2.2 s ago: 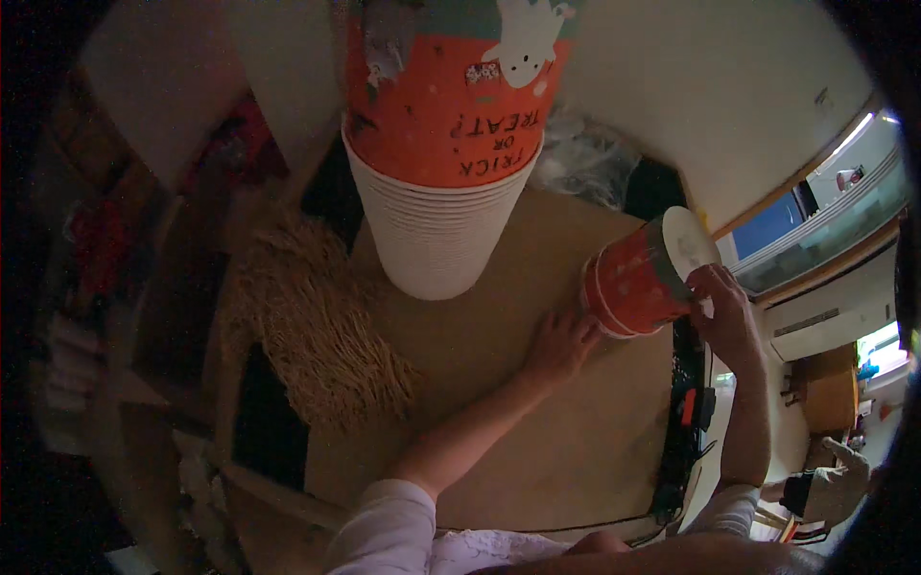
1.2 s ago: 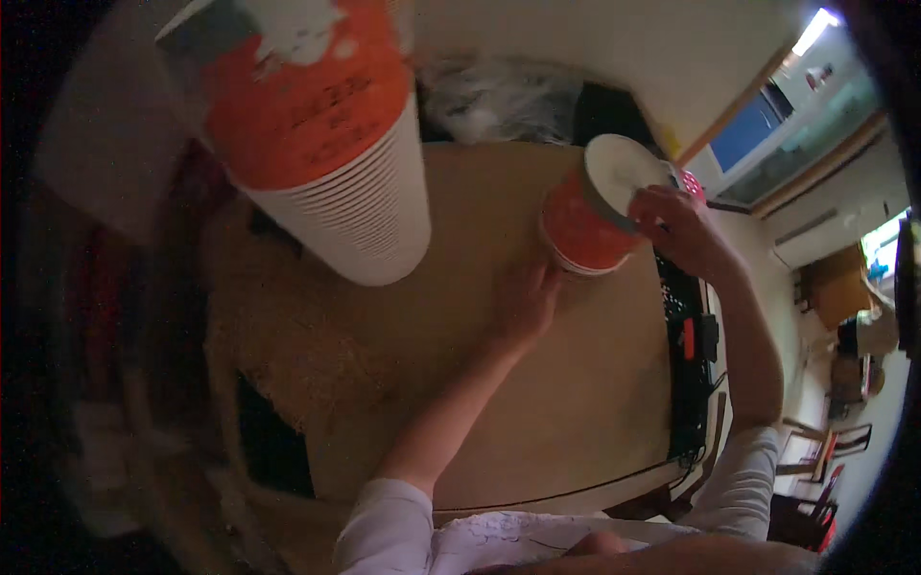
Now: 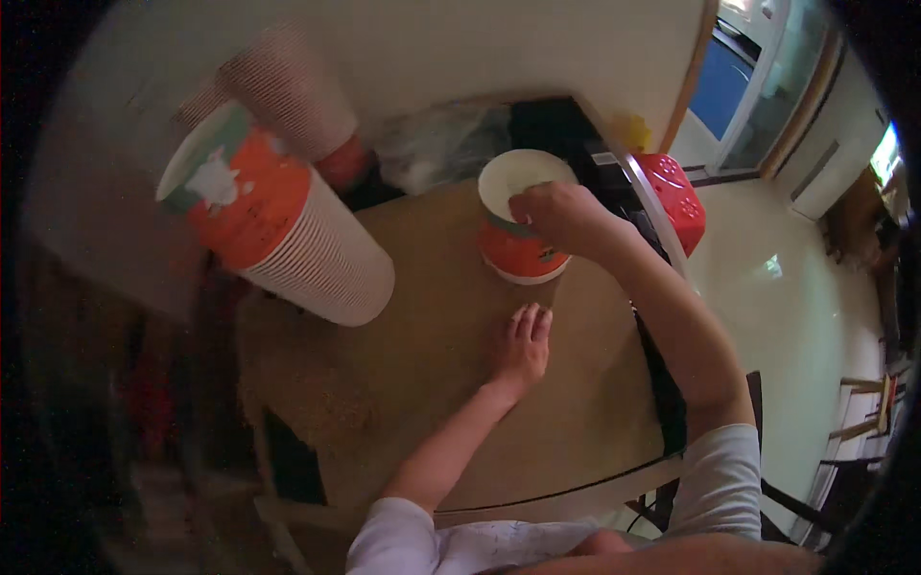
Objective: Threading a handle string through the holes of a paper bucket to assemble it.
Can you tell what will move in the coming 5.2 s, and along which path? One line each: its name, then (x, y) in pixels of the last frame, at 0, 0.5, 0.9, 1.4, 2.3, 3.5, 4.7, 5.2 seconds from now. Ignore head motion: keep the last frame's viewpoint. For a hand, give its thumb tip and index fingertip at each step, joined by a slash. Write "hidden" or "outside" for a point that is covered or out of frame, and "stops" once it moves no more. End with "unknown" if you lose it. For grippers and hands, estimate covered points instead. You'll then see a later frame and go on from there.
orange Halloween paper bucket: (237, 187) (237, 187) (237, 187) (215, 187) (213, 212) (386, 499) (334, 538) (325, 571)
left hand: (543, 337)/(543, 317) (525, 489)/(532, 470) (385, 531)/(379, 524) (383, 507)/(380, 499) (283, 315)/(262, 283) (325, 502)/(318, 475) (349, 522)/(331, 520) (362, 548)/(350, 558)
right hand: (522, 231)/(524, 220) (540, 224)/(519, 207) (250, 179)/(216, 139) (170, 171)/(172, 159) (168, 196)/(170, 189) (498, 464)/(481, 459) (464, 494)/(461, 457) (455, 504)/(438, 476)

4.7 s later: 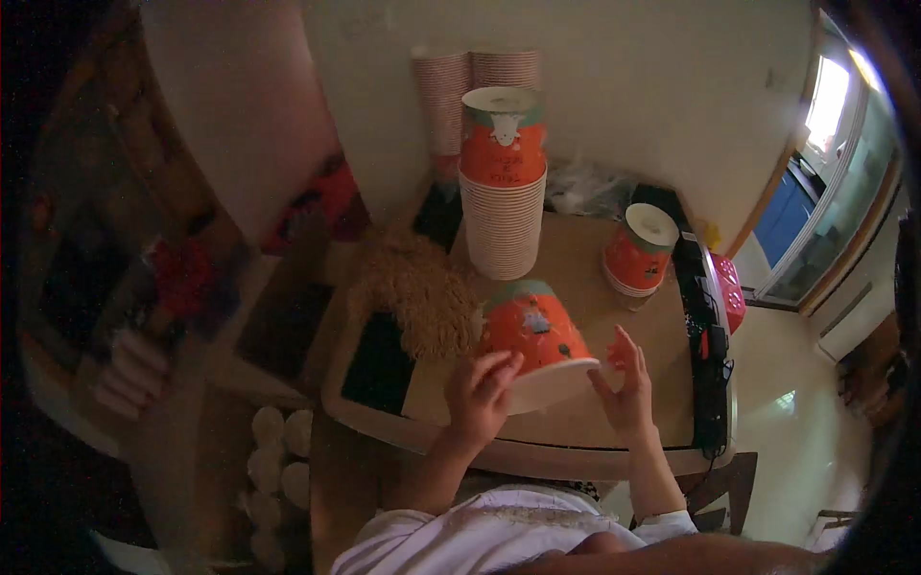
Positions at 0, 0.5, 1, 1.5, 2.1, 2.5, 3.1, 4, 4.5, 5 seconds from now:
orange Halloween paper bucket: (537, 345) (545, 346) (540, 350) (543, 364) (552, 402) (568, 399) (584, 355) stops
tan twine handle string: hidden hidden hidden hidden hidden hidden hidden hidden (533, 446) (568, 458)
left hand: (505, 373)/(511, 352) (511, 396)/(525, 380) (536, 396)/(553, 372) (540, 396)/(544, 377) (549, 404)/(555, 389) (551, 355)/(542, 354) (472, 370)/(472, 367) (450, 339)/(444, 335) (526, 445)/(523, 438) (558, 481)/(559, 474)
right hand: (600, 372)/(615, 332) (592, 377)/(599, 340) (576, 391)/(576, 354) (571, 402)/(569, 368) (573, 401)/(573, 392) (689, 307)/(691, 309) (698, 302)/(699, 304) (623, 327)/(622, 317) (544, 442)/(535, 449) (584, 431)/(580, 438)

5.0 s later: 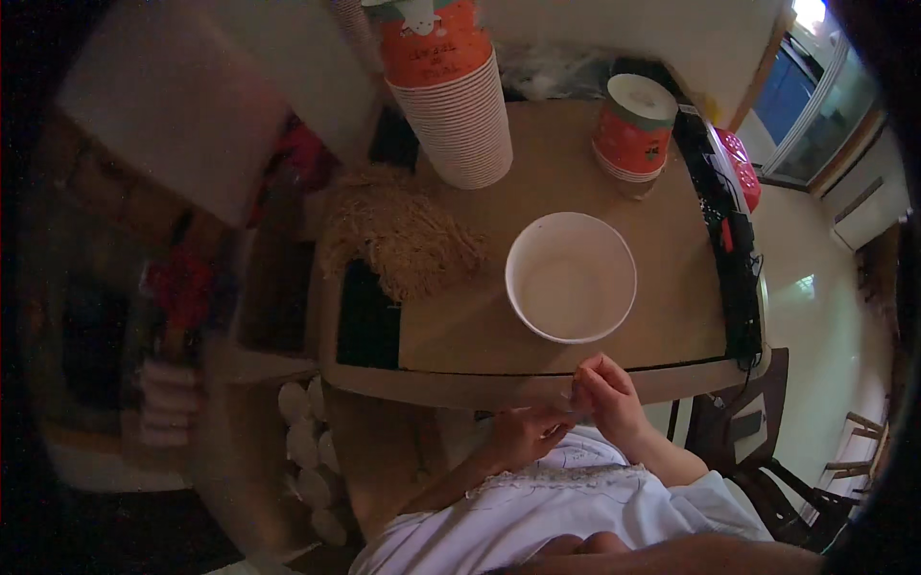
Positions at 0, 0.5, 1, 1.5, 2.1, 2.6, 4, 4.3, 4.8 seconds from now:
orange Halloween paper bucket: (571, 277) (571, 277) (571, 277) (571, 277) (591, 284) (598, 303) (612, 298) (621, 296) (609, 289)
tan twine handle string: (574, 401) (600, 345) (755, 293) (617, 314) (645, 310) (659, 333) (665, 333) (667, 338) (552, 255)
left hand: (567, 426)/(567, 417) (576, 443)/(570, 439) (591, 396)/(596, 383) (538, 264)/(540, 243) (564, 260)/(559, 252) (549, 262)/(569, 248) (554, 274)/(567, 257) (558, 273)/(564, 263) (539, 255)/(543, 256)
right hand: (587, 369)/(583, 377) (616, 337)/(611, 345) (788, 218)/(776, 206) (562, 249)/(556, 266) (575, 264)/(574, 272) (587, 264)/(581, 269) (577, 267)/(570, 274) (580, 269)/(574, 276) (641, 309)/(630, 281)

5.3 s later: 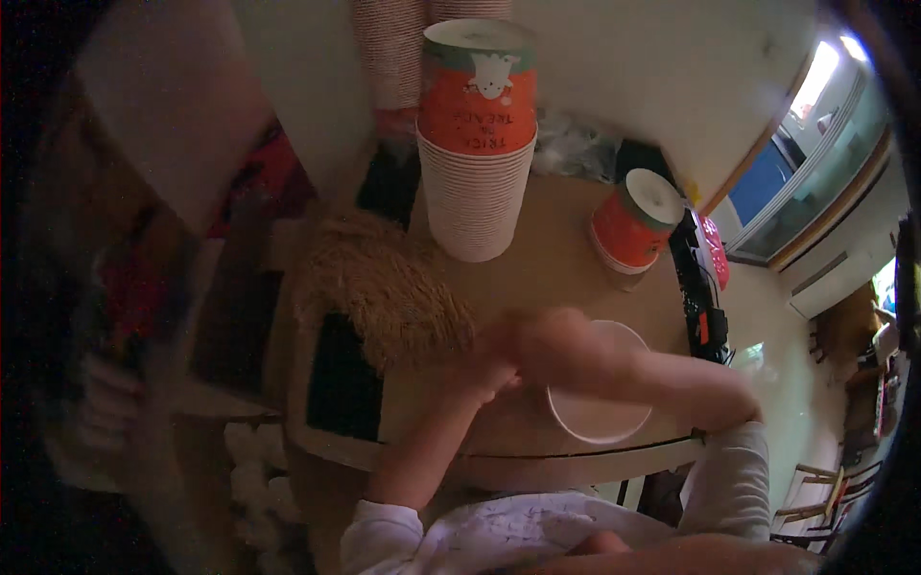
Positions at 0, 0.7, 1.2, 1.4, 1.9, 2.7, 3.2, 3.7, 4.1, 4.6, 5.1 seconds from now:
orange Halloween paper bucket: (597, 388) (579, 409) (578, 419) (578, 420) (579, 416) (576, 412) (577, 416) (576, 412) (580, 414) stops
tan twine handle string: (554, 343) (571, 345) (577, 346) (574, 352) (576, 354) (551, 356) (559, 355) (569, 358) stops
left hand: (522, 359)/(527, 341) (570, 349)/(568, 347) (576, 366)/(561, 369) (576, 367)/(559, 371) (572, 369)/(561, 369) (549, 386)/(560, 368) (556, 380)/(554, 364) (557, 355)/(561, 361) (558, 351)/(563, 358) (557, 352)/(566, 355) (558, 361)/(566, 362)
right hand: (507, 372)/(508, 363) (577, 341)/(581, 340) (590, 324)/(588, 301) (587, 347)/(580, 332) (587, 349)/(592, 342) (568, 358)/(564, 353) (568, 357)/(567, 351) (580, 364)/(579, 353) (577, 356)/(578, 346) (581, 361)/(579, 348) (586, 366)/(578, 354)

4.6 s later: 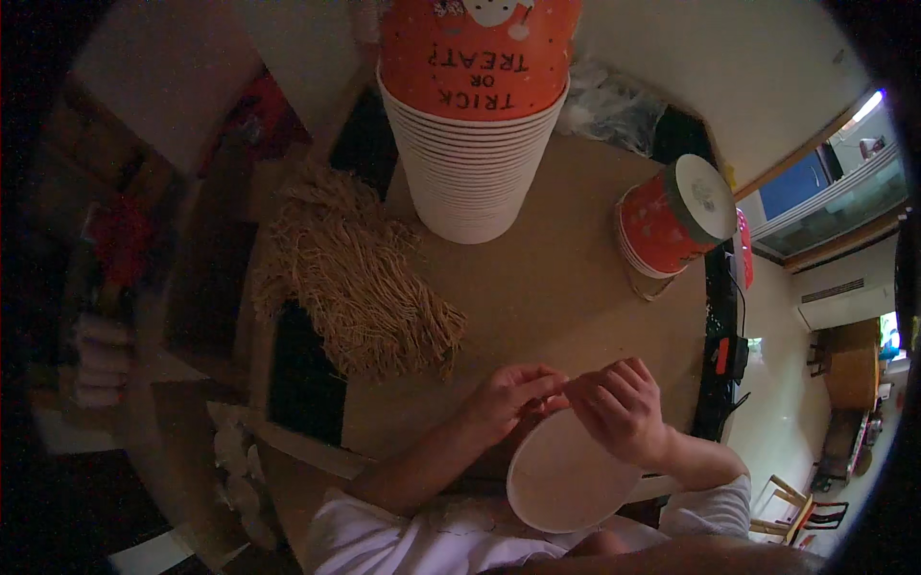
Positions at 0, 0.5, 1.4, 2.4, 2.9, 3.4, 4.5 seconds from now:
left hand: (553, 380)/(563, 383) (552, 393)/(561, 391) (561, 406)/(554, 396) (544, 388)/(545, 382) (542, 386)/(545, 368) (554, 400)/(553, 386) (552, 365)/(546, 360)
right hand: (579, 402)/(580, 392) (585, 407)/(578, 396) (576, 399)/(572, 395) (570, 394)/(569, 389) (566, 398)/(567, 394) (567, 401)/(565, 396) (574, 384)/(573, 383)

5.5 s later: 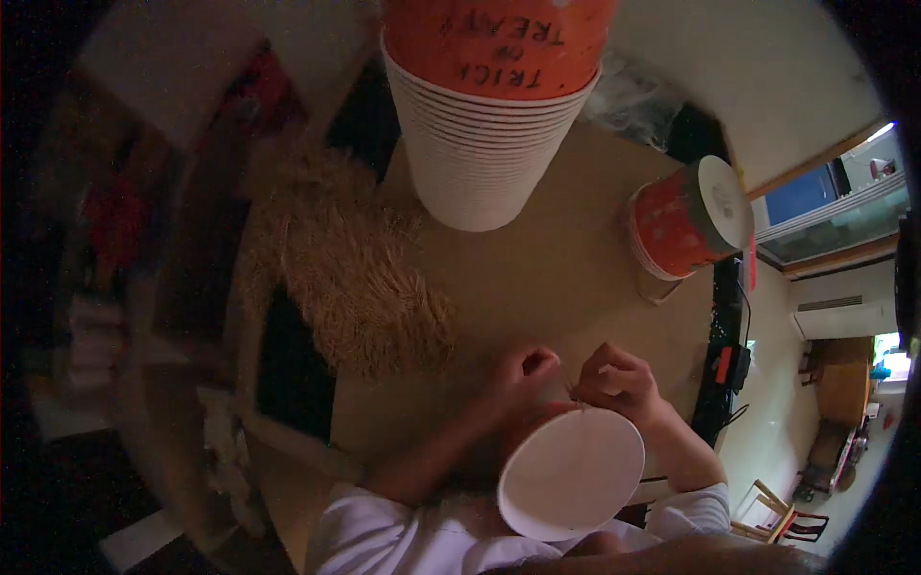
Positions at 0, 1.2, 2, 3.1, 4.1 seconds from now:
orange Halloween paper bucket: (568, 467) (565, 487) (578, 503) (583, 487) (577, 484)
tan twine handle string: (573, 395) (597, 406) (592, 511) (594, 506) (611, 517)
left hand: (555, 364)/(552, 365) (576, 353)/(571, 353) (567, 505)/(574, 503) (587, 517)/(589, 522) (583, 522)/(583, 521)
right hand: (578, 401)/(582, 392) (607, 430)/(614, 416) (644, 505)/(641, 500) (610, 494)/(592, 493) (658, 526)/(638, 518)

